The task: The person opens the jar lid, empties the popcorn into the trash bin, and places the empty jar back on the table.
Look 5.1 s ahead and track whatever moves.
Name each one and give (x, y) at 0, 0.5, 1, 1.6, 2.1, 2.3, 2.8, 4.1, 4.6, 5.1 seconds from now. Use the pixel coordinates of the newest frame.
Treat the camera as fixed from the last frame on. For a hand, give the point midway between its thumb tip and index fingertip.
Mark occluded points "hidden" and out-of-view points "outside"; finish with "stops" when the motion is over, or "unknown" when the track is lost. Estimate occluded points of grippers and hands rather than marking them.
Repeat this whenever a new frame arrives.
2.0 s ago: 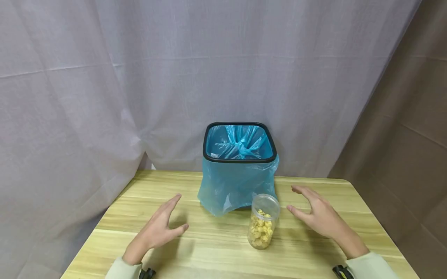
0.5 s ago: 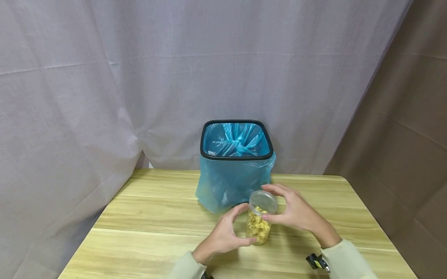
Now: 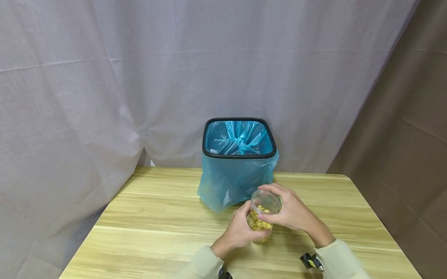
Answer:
clear plastic jar: (263, 219) (257, 220) (246, 218) (234, 221) (235, 222) (235, 222) (233, 221) (230, 224) stops
clear round jar lid: (266, 201) (260, 203) (256, 208) (252, 212) (253, 213) (253, 213) (253, 213) (250, 215) stops
yellow popcorn: (260, 223) (254, 223) (241, 224) (230, 227) (230, 227) (231, 227) (229, 226) (226, 227) stops
left hand: (273, 213) (270, 213) (260, 215) (247, 220) (248, 221) (249, 221) (246, 220) (245, 222) stops
right hand: (265, 201) (259, 204) (255, 208) (253, 213) (253, 214) (254, 215) (252, 215) (253, 210) (253, 212) (252, 216)

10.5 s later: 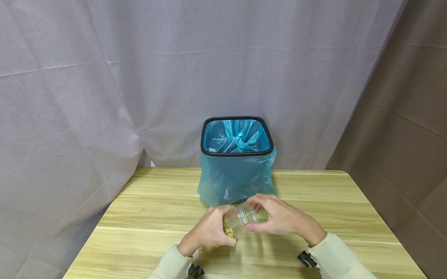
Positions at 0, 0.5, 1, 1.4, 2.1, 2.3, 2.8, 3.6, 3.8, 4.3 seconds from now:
clear plastic jar: (229, 225) (227, 225) (219, 224) (212, 223) (203, 226) (200, 225) (187, 218) (166, 170) (172, 155) (185, 134)
clear round jar lid: (250, 215) (254, 213) (266, 217) (271, 227) (274, 242) stops
yellow popcorn: (227, 229) (225, 230) (217, 228) (210, 227) (201, 229) (198, 229) (185, 223) (163, 172) (167, 157) (183, 137)
left hand: (245, 225) (243, 225) (235, 224) (227, 223) (220, 221) (217, 221) (203, 213) (182, 168) (186, 155) (197, 132)
right hand: (252, 215) (256, 215) (269, 220) (275, 226) (279, 240) (278, 242) (280, 220) (282, 159) (274, 145) unknown

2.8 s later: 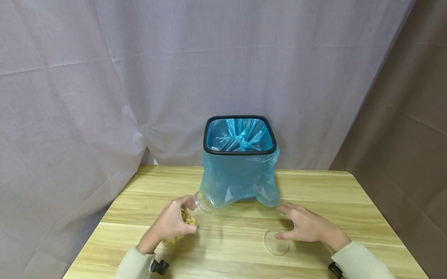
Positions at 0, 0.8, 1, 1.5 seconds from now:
clear plastic jar: (189, 216) (168, 168) (175, 153) (188, 133)
yellow popcorn: (187, 221) (166, 170) (170, 156) (186, 136)
left hand: (205, 212) (185, 167) (188, 153) (199, 130)
right hand: (282, 220) (285, 159) (277, 144) unknown

